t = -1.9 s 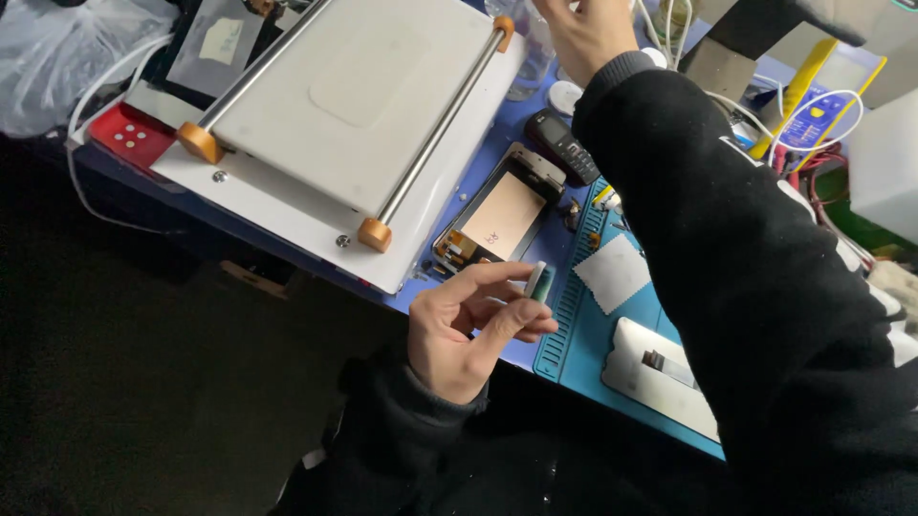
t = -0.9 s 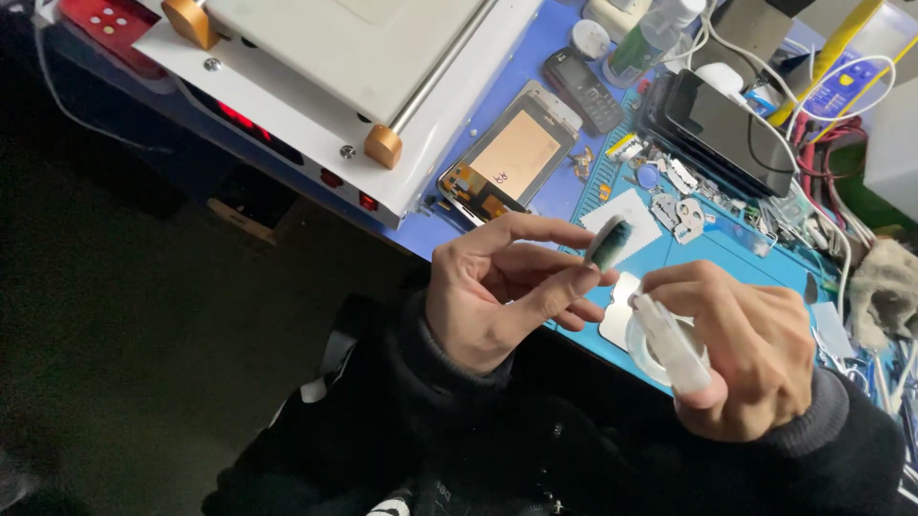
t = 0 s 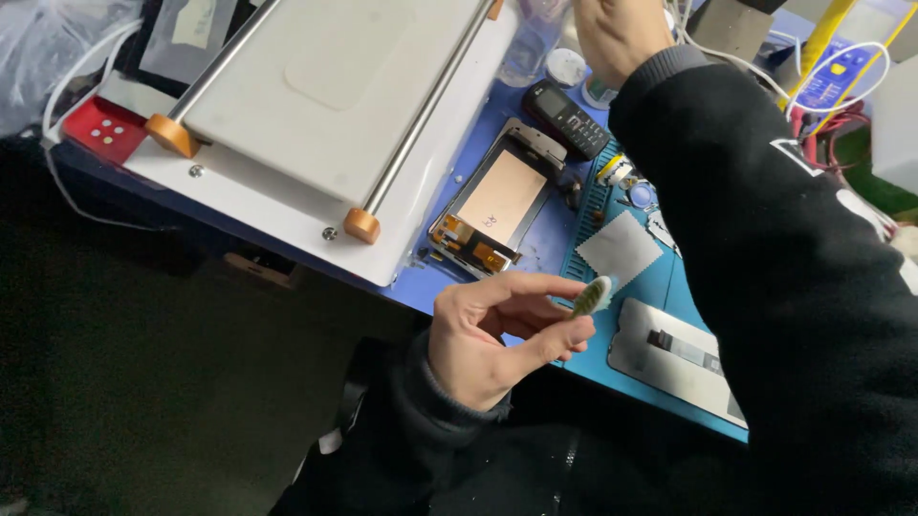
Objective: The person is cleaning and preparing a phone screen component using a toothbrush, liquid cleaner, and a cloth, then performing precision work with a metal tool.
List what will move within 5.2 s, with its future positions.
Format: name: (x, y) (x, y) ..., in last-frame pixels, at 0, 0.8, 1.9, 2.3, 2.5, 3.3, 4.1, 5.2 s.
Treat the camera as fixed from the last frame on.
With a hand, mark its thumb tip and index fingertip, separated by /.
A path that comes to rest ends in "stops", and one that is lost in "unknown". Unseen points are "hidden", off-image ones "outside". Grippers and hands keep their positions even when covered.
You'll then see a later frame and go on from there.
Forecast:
green and white toothbrush: (591, 298) (753, 445) (904, 449) (895, 434) (892, 428) (848, 426) (778, 422) (769, 413)
clear spray bottle: (534, 36) hidden (762, 150) (762, 150) (762, 150) hidden hidden hidden
silver-backed phone screen: (674, 363) (674, 363) (713, 384) (681, 421) (691, 447) (719, 461) stops
left hand: (583, 333)/(583, 290) (739, 474)/(763, 439) (730, 402)/(782, 335) (677, 489)/(751, 444) (674, 465)/(742, 445) (744, 428)/(740, 416) (738, 425)/(757, 409) (733, 422)/(759, 410)
right hand: outside/(582, 17) (748, 457)/(764, 430) (888, 459)/(914, 445) (878, 444)/(904, 437) (878, 433)/(899, 430) (846, 438)/(859, 426) (802, 448)/(809, 429) (783, 435)/(787, 413)

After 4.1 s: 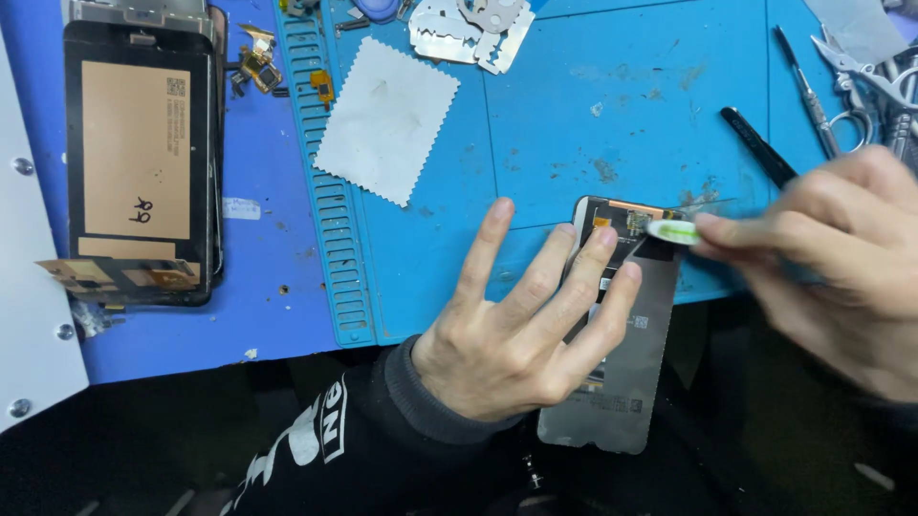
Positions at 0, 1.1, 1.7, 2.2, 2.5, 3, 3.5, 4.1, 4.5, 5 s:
green and white toothbrush: (680, 232) (666, 225) (671, 216) (648, 226) (615, 231) (618, 232) (628, 230) (610, 231) (784, 240) (634, 472)
silver-backed phone screen: (614, 327) (616, 326) (625, 331) (618, 332) (613, 333) (610, 336) (612, 335) (617, 348) (623, 377) (621, 362)
left hand: (598, 305)/(619, 270) (591, 303)/(623, 268) (591, 300)/(630, 267) (589, 301)/(623, 265) (594, 301)/(622, 266) (603, 301)/(628, 268) (586, 304)/(620, 270) (589, 312)/(628, 283) (569, 321)/(601, 309) (579, 323)/(605, 296)
right hand: (718, 252)/(719, 231) (691, 245)/(687, 219) (692, 230)/(686, 207) (669, 236)/(657, 207) (661, 246)/(640, 215) (662, 251)/(636, 218) (655, 250)/(634, 217) (657, 258)/(640, 234) (777, 266)/(768, 231) (653, 480)/(606, 430)

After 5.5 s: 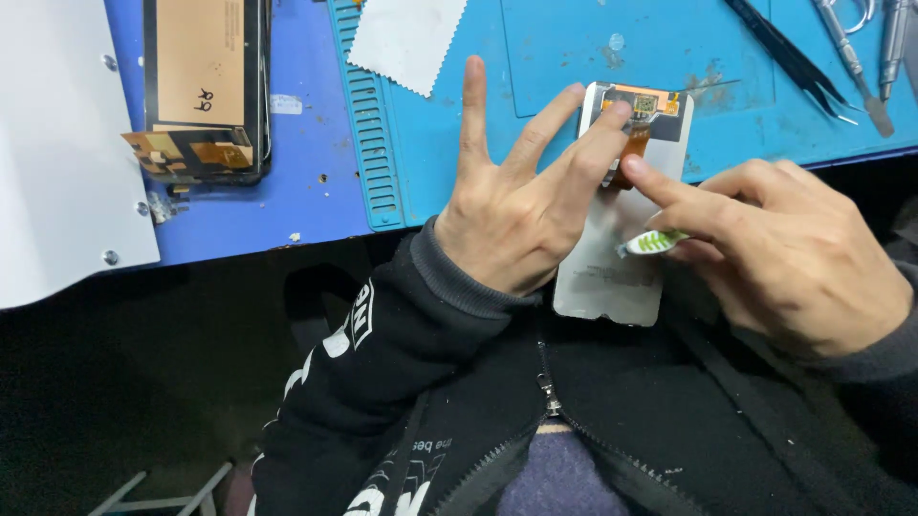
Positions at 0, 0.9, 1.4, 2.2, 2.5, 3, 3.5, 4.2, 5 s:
green and white toothbrush: (656, 242) (718, 117) (626, 92) (618, 97) (637, 99) (644, 105) (671, 124) outside outside
silver-backed phone screen: (624, 205) (625, 206) (626, 204) (624, 205) (621, 205) (620, 209) (614, 212) (613, 225) (619, 211)
left hand: (581, 170)/(609, 130) (595, 169)/(618, 146) (591, 160)/(612, 144) (585, 159)/(606, 151) (583, 158)/(599, 156) (583, 163)/(598, 162) (583, 163)/(600, 158) (607, 207)/(643, 187) (679, 186)/(698, 173)
right hand: (686, 247)/(644, 189) (724, 165)/(721, 124) (682, 130)/(665, 90) (683, 135)/(657, 98) (685, 139)/(663, 102) (680, 141)/(661, 108) (704, 155)/(699, 124) (909, 10)/outside (773, 149)/(776, 110)

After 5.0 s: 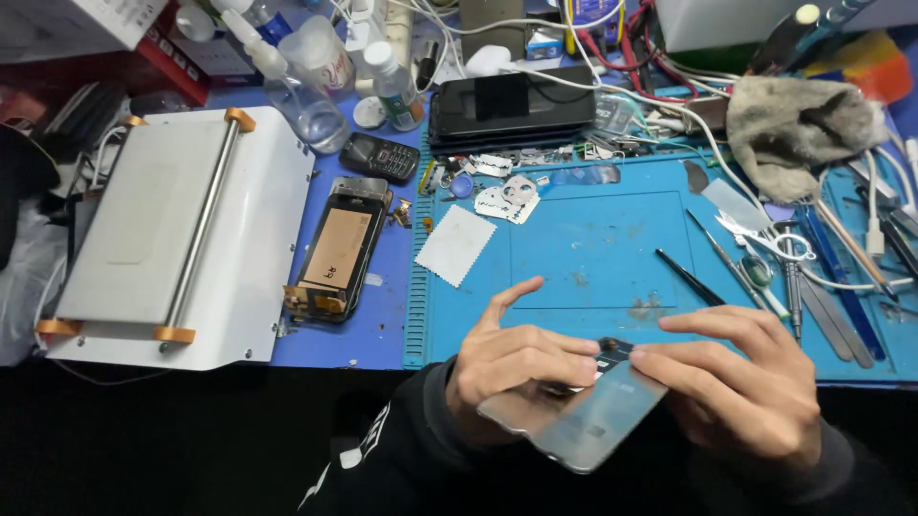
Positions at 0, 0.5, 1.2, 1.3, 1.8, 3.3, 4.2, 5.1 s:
clear spray bottle: (301, 103) (301, 103) (301, 103) (301, 103) (301, 103) (301, 103) (418, 232) (366, 416)
silver-backed phone screen: (581, 406) (590, 327) (579, 322) (583, 326) (566, 301) stops
grey cloth rag: (796, 132) (796, 132) (796, 132) (796, 132) (796, 132) (413, 321) (334, 358) (340, 361)
left hand: (583, 388)/(582, 380) (586, 405)/(577, 306) (567, 374)/(541, 271) (571, 377)/(535, 269) (564, 344)/(545, 267) (310, 324)/(337, 308) (224, 406)/(264, 349) (236, 433)/(259, 366)
right hand: (659, 374)/(642, 351) (646, 371)/(629, 342) (689, 359)/(677, 345) (754, 349)/(743, 327) (862, 179)/(890, 159) (396, 225)/(353, 166) (310, 234)/(344, 174) (274, 458)/(352, 391)

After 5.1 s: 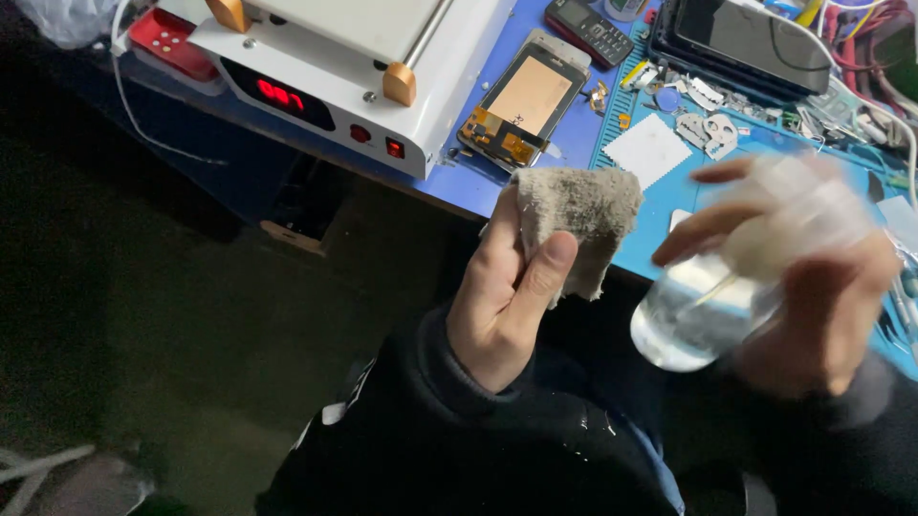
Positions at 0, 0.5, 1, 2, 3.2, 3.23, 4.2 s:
clear spray bottle: (724, 284) (599, 108) outside hidden hidden hidden hidden
grey cloth rag: (578, 226) (597, 229) (594, 266) (656, 399) (834, 400) (833, 399) (755, 396)
left hand: (563, 236)/(577, 181) (552, 230)/(567, 179) (547, 229)/(572, 182) (686, 327)/(682, 313) (724, 396)/(750, 370) (715, 384)/(747, 357) (664, 319)/(685, 314)

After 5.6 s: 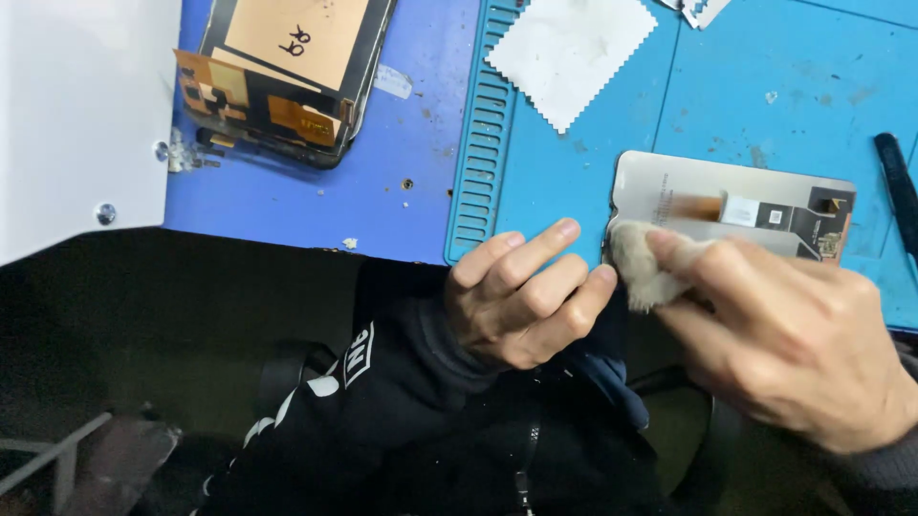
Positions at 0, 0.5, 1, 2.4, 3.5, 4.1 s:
grey cloth rag: (648, 267) (649, 192) (647, 182) (693, 191) (657, 293) (756, 335)
right hand: (715, 323)/(673, 288) (682, 259)/(666, 236) (693, 258)/(654, 225) (747, 262)/(703, 208) (708, 328)/(665, 301) (760, 391)/(726, 333)

